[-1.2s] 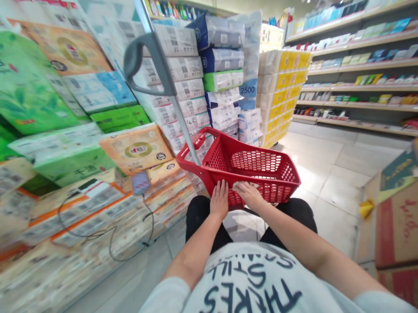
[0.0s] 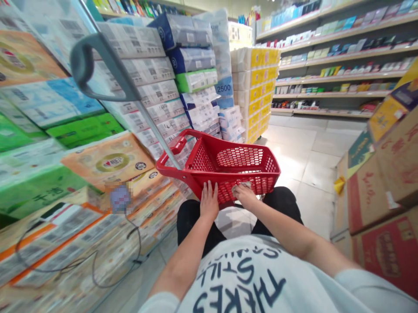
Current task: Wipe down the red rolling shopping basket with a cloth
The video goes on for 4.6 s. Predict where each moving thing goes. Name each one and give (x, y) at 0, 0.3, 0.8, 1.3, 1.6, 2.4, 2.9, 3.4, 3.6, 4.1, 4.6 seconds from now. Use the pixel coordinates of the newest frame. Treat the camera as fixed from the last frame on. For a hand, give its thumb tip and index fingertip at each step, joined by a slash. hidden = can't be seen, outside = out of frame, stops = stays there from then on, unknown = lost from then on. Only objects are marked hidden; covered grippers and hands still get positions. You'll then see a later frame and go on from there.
small white cloth: (240, 187) (229, 178) (237, 181) (249, 186) (249, 177) (236, 182) (229, 188) (216, 181) (228, 190) (209, 186) (215, 188)
left hand: (213, 198)/(216, 184) (216, 200)/(219, 184) (216, 200)/(220, 184) (218, 199)/(222, 183) (219, 198)/(222, 184) (225, 200)/(226, 185) (218, 204)/(216, 188) (216, 206)/(216, 190) (214, 208)/(214, 193) stops
right hand: (235, 194)/(233, 195) (230, 181)/(225, 178) (238, 185)/(234, 184) (250, 190)/(245, 190) (252, 179)/(247, 178) (241, 187)/(235, 185) (230, 191)/(224, 190) (218, 185)/(214, 184) (225, 195)/(222, 195) (212, 190)/(207, 186) (217, 191)/(213, 189)

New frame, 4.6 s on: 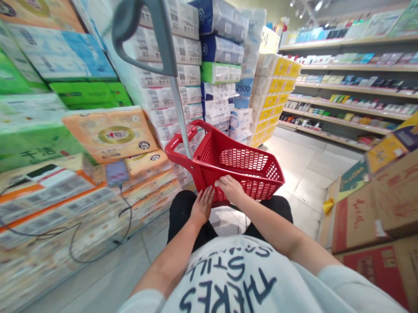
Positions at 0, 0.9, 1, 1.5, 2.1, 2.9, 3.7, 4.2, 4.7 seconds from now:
small white cloth: (219, 183) (247, 190) (249, 182) (264, 184) (262, 196) (244, 183) (230, 188) (232, 192) (235, 185)
left hand: (210, 205)/(214, 191) (223, 198)/(229, 184) (224, 198)/(229, 183) (225, 199)/(230, 183) (225, 199)/(231, 183) (223, 200)/(228, 186) (224, 198)/(218, 184) (226, 198)/(218, 185) (227, 200)/(222, 186)
right hand: (221, 187)/(217, 184) (247, 191)/(241, 189) (253, 188)/(246, 185) (266, 186)/(260, 184) (264, 198)/(258, 196) (246, 185)/(240, 184) (229, 191)/(223, 190) (230, 198)/(227, 196) (238, 190)/(231, 187)

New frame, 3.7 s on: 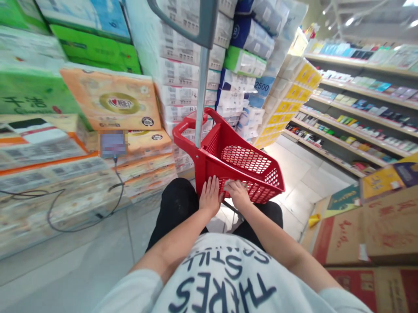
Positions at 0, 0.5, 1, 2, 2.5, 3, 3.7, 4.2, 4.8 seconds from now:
red rolling shopping basket: (229, 162) (229, 161) (228, 160) (229, 159) (234, 169) (244, 165) (244, 163) (246, 169) (253, 173)
small white cloth: (229, 185) (230, 189) (235, 184) (262, 183) (271, 196) (263, 193) (248, 185) (232, 193) (241, 197)
left hand: (220, 193)/(217, 179) (223, 194)/(217, 179) (223, 197)/(221, 181) (226, 194)/(226, 180) (227, 199)/(230, 186) (228, 185)/(226, 172) (240, 172)/(228, 162) (229, 175)/(224, 158) (236, 179)/(230, 163)
right hand: (228, 188)/(222, 186) (227, 195)/(224, 192) (237, 189)/(231, 184) (264, 187)/(258, 183) (274, 190)/(271, 194) (267, 194)/(263, 189) (250, 189)/(247, 181) (235, 199)/(234, 193) (242, 201)/(240, 190)

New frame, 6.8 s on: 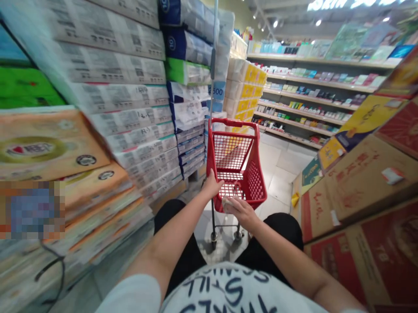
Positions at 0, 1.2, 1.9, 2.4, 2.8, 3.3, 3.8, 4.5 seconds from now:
red rolling shopping basket: (235, 167) (233, 167) (237, 167) (240, 164) stops
small white cloth: (227, 203) (215, 204) (228, 200) (241, 196) (235, 200) (233, 198) (226, 196) (228, 197)
left hand: (222, 180)/(210, 168) (205, 204)/(217, 192) (217, 194)/(217, 187) (224, 192)/(227, 186) (221, 203)/(226, 189) (214, 201)/(226, 189) (213, 203)/(224, 190) (224, 205)/(224, 191)
right hand: (232, 210)/(224, 204) (218, 213)/(210, 208) (233, 207)/(226, 200) (243, 200)/(239, 194) (233, 203)/(231, 198) (234, 204)/(230, 199) (231, 202)/(226, 197) (229, 205)/(225, 199)

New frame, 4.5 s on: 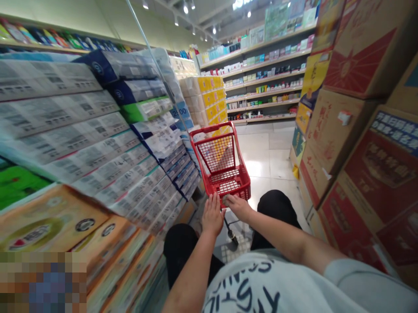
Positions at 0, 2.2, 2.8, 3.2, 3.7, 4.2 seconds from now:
small white cloth: (226, 200) hidden (234, 198) (232, 198) (236, 198) (235, 197)
left hand: (224, 209)/(219, 196) (224, 243)/(228, 223) (231, 207)/(227, 192) (227, 208)/(227, 193) stops
right hand: (230, 207)/(225, 204) (240, 204)/(232, 199) (238, 201)/(233, 198) (235, 202)/(230, 199) (239, 202)/(234, 200) (239, 198)/(234, 197)

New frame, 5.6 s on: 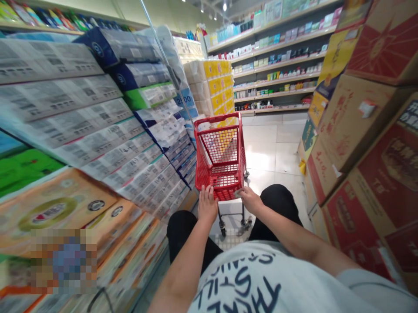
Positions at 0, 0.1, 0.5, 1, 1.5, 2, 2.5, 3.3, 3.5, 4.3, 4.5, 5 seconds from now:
small white cloth: (239, 192) (237, 192) (235, 192) (227, 189) (227, 188) (227, 192) (229, 195) (231, 196) (231, 196) (224, 196) (218, 193) (216, 196)
left hand: (216, 198)/(213, 188) (214, 198)/(211, 188) (218, 199)/(218, 185) (214, 199)/(218, 182) (215, 200)/(221, 184) (216, 201)/(219, 184) (215, 203)/(217, 185) (216, 203)/(218, 185) (216, 204)/(218, 185) (210, 204)/(212, 185) stops
right hand: (242, 196)/(237, 195) (242, 194)/(236, 194) (240, 195)/(233, 195) (232, 193)/(228, 192) (231, 188)/(226, 187) (231, 193)/(226, 193) (233, 198)/(227, 195) (236, 200)/(230, 197) (236, 201)/(230, 198) (228, 200)/(220, 197) (225, 200)/(217, 197) (217, 202)/(213, 201)

